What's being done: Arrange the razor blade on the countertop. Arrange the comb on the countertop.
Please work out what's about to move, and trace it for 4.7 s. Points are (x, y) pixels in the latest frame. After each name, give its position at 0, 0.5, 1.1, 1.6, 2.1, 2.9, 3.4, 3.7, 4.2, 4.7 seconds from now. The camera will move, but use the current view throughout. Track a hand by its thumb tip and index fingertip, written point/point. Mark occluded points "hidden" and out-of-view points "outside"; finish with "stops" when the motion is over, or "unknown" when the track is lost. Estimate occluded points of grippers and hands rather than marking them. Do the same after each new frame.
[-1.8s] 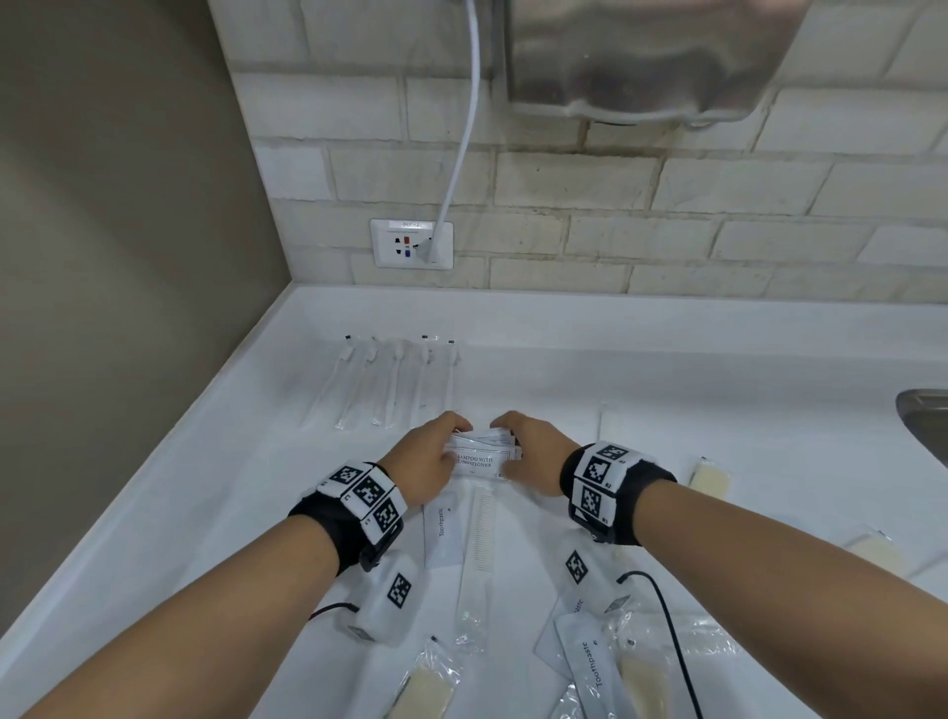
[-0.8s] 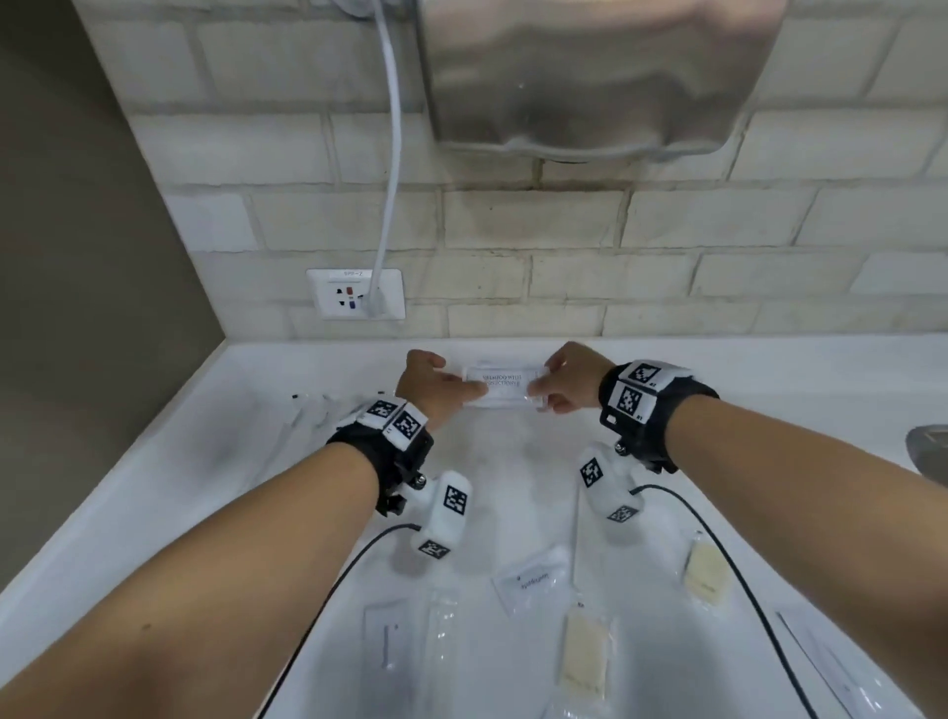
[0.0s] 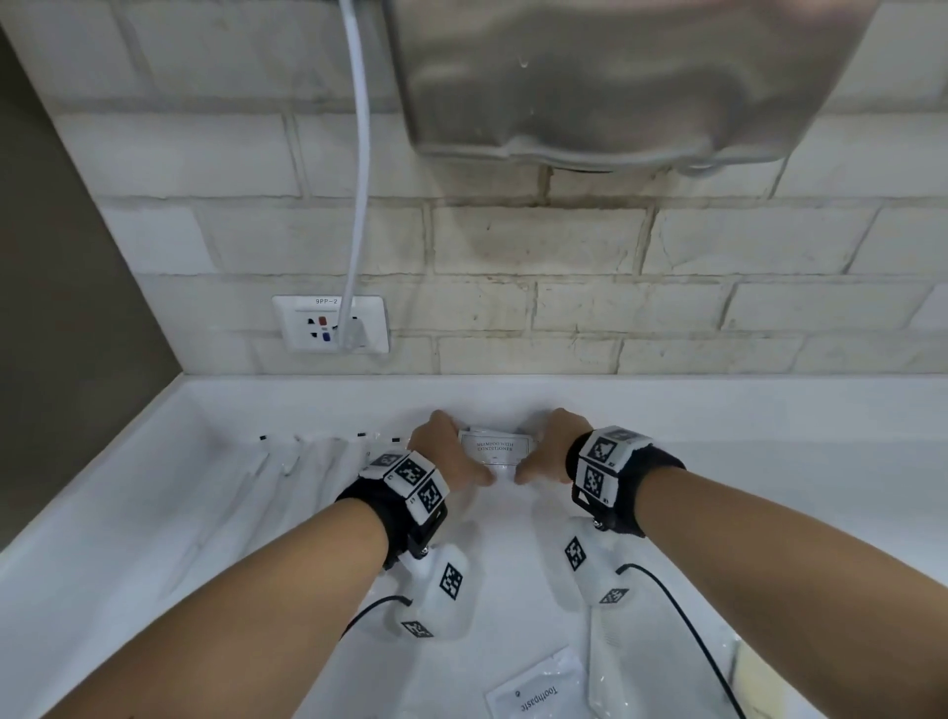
bunch of white toothpaste sachets: outside outside outside outside outside (353, 716) outside outside outside outside
left hand: (494, 473)/(459, 434) (478, 461)/(465, 454) (481, 468)/(465, 459) (483, 471)/(466, 457) (477, 474)/(438, 426) outside/(317, 718) outside outside outside outside
right hand: (512, 481)/(520, 456) (537, 457)/(536, 449) (527, 464)/(528, 448) (533, 465)/(532, 456) (526, 472)/(529, 437) outside/(532, 691) outside outside outside outside

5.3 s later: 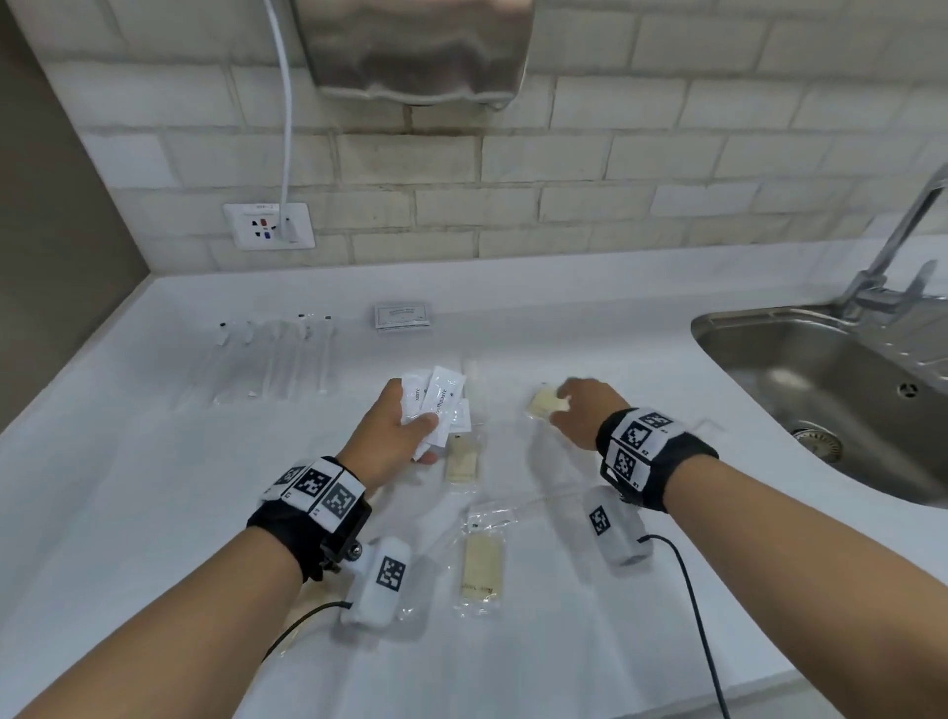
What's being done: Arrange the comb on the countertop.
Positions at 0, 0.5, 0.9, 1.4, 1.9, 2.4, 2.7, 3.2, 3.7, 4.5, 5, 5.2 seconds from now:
bunch of white toothpaste sachets: (436, 405) (462, 408) (450, 414) (433, 413) (364, 427) (331, 430) (336, 422) (344, 416) stops
left hand: (434, 412)/(426, 404) (466, 415)/(461, 394) (454, 420)/(450, 402) (418, 421)/(440, 396) (363, 433)/(371, 411) (320, 432)/(326, 420) (305, 434)/(314, 414) (302, 417)/(318, 401) (314, 411)/(327, 386) (308, 425)/(321, 412) (320, 424)/(325, 415) (327, 416)/(321, 408)
right hand: (554, 410)/(559, 395) (567, 452)/(556, 423) (539, 421)/(543, 408) (465, 418)/(467, 384) (378, 444)/(331, 387) (346, 437)/(327, 399) (344, 425)/(330, 405) (354, 405)/(341, 404) (355, 405)/(343, 407) (353, 433)/(364, 416) (355, 423)/(352, 412) (356, 414)/(362, 410)

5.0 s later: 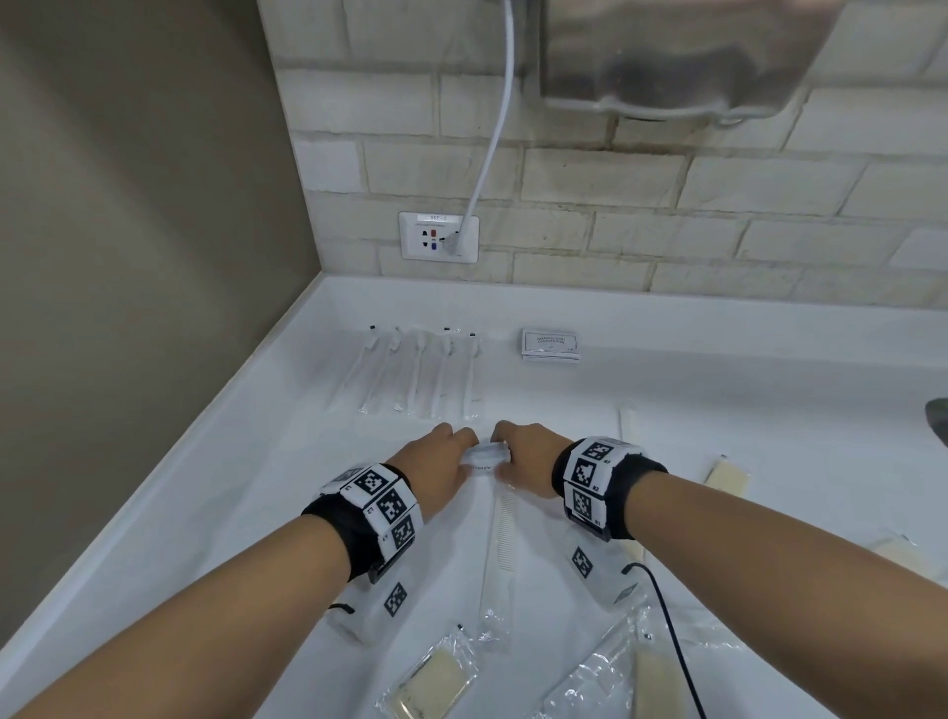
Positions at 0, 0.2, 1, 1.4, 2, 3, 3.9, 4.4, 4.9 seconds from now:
bunch of white toothpaste sachets: (484, 455) (485, 451) (560, 381) (559, 384) (555, 384) (551, 384) (555, 368) (553, 380) (553, 380)
bunch of plastic-wrapped white combs: (499, 569) (499, 569) (499, 569) (499, 569) (499, 569) (499, 569) (499, 569) (499, 569) (511, 519)
left hand: (467, 459)/(470, 447) (476, 453)/(469, 441) (545, 379)/(536, 382) (554, 376)/(543, 378) (541, 393)/(539, 389) (535, 390)/(536, 378) (535, 380)/(535, 338) (523, 548)/(459, 541) (513, 547)/(502, 533)
right hand: (504, 466)/(498, 451) (506, 456)/(509, 450) (581, 376)/(586, 382) (580, 377)/(594, 382) (577, 396)/(571, 383) (577, 394)/(568, 384) (585, 386)/(577, 336) (622, 499)/(633, 487) (660, 548)/(682, 492)

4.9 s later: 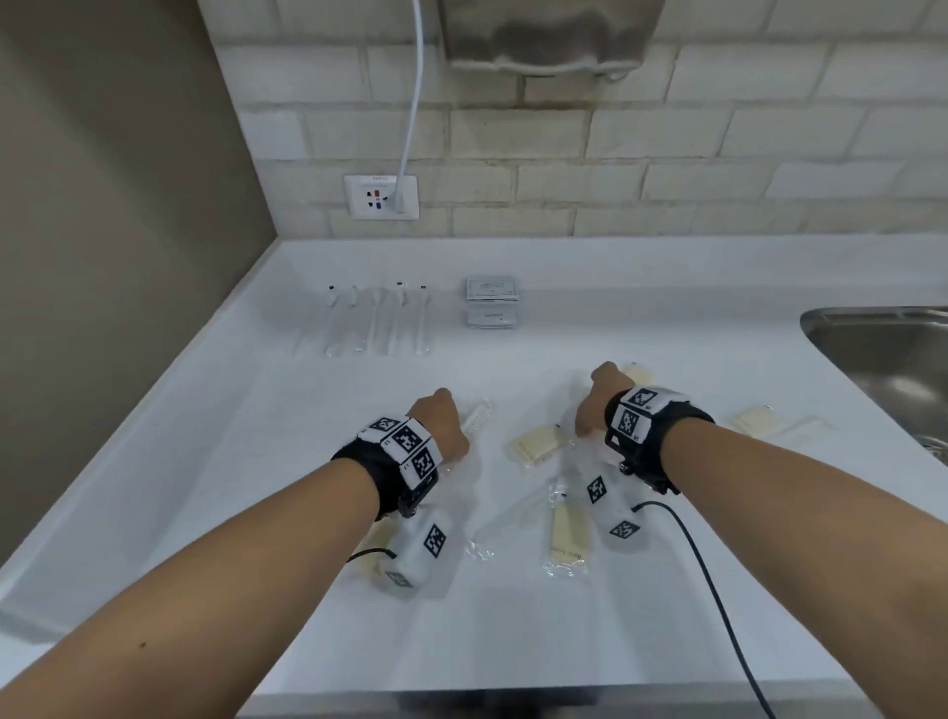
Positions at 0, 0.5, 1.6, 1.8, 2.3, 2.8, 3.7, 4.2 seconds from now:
bunch of plastic-wrapped white combs: (464, 433) (504, 445) (506, 417) (535, 430) (514, 401) (530, 412) (532, 410) (518, 424)
left hand: (458, 438)/(449, 429) (522, 464)/(503, 447) (540, 436)/(549, 424) (565, 407)/(580, 429) (538, 411)/(547, 394) (557, 423)/(568, 406) (558, 423)/(561, 396) (545, 430)/(550, 415)
right hand: (577, 429)/(596, 389) (592, 412)/(594, 404) (619, 431)/(611, 430) (600, 404)/(596, 390) (582, 373)/(584, 370) (557, 403)/(571, 399) (658, 467)/(657, 436) (614, 424)/(634, 409)

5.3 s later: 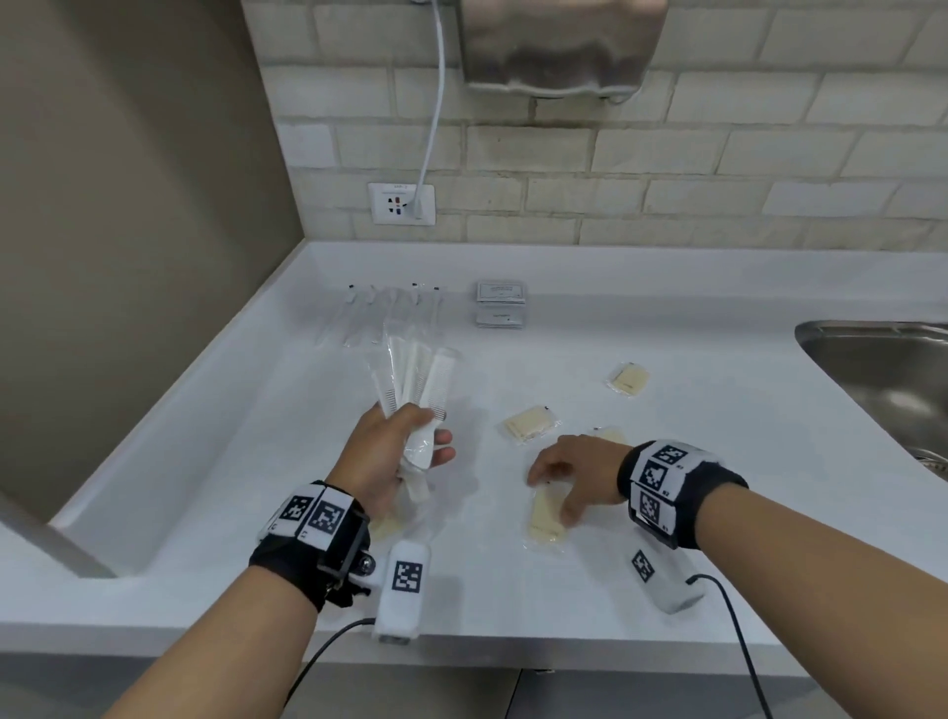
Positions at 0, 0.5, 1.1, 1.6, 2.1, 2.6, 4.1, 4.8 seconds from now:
bunch of plastic-wrapped white combs: (415, 400) (326, 413) (309, 420) (375, 400) (435, 384) (483, 369) (532, 354) (538, 369)
bunch of wrapped yellow soap bars: (547, 511) (481, 497) (379, 515) (494, 455) (529, 426) (567, 424) (628, 390) (597, 397)
left hand: (430, 412)/(438, 407) (338, 420)/(356, 399) (318, 432)/(334, 406) (383, 417)/(396, 387) (448, 401)/(453, 375) (498, 380)/(500, 354) (546, 367)/(546, 347) (563, 383)/(551, 375)
right hand: (564, 522)/(531, 485) (487, 517)/(482, 463) (409, 513)/(352, 498) (508, 460)/(498, 443) (543, 435)/(530, 414) (586, 428)/(560, 407) (646, 403)/(622, 373) (613, 401)/(589, 383)

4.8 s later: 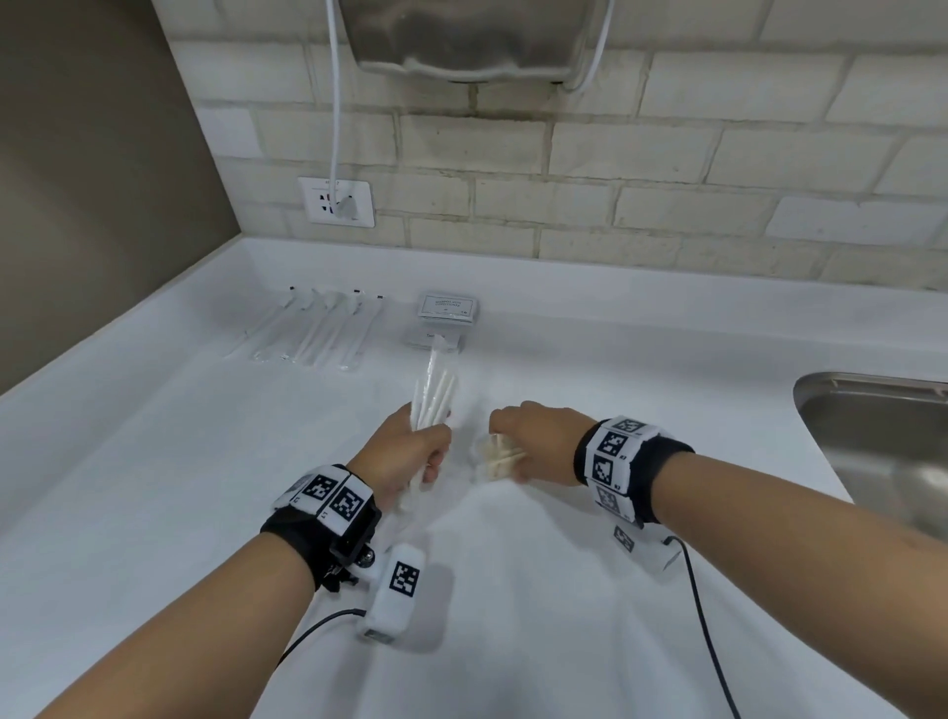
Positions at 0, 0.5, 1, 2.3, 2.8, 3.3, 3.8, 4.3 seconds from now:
bunch of plastic-wrapped white combs: (430, 415) (433, 417) (427, 405) (407, 356) (481, 400) (608, 361) (622, 353) (628, 359)
bunch of wrapped yellow soap bars: (499, 457) (494, 453) (490, 450) hidden hidden (519, 344) stops
left hand: (453, 437)/(450, 422) (472, 423)/(458, 424) (457, 411)/(449, 411) (433, 373)/(434, 365) (509, 406)/(516, 384) (597, 328)/(587, 337) (603, 330)/(596, 343) (604, 342)/(571, 321)
right hand: (518, 464)/(496, 436) (514, 465)/(498, 436) (505, 458)/(493, 433) (423, 355)/(418, 268) (482, 366)/(495, 338) (605, 326)/(616, 307) (625, 325)/(633, 313) (645, 338)/(658, 323)

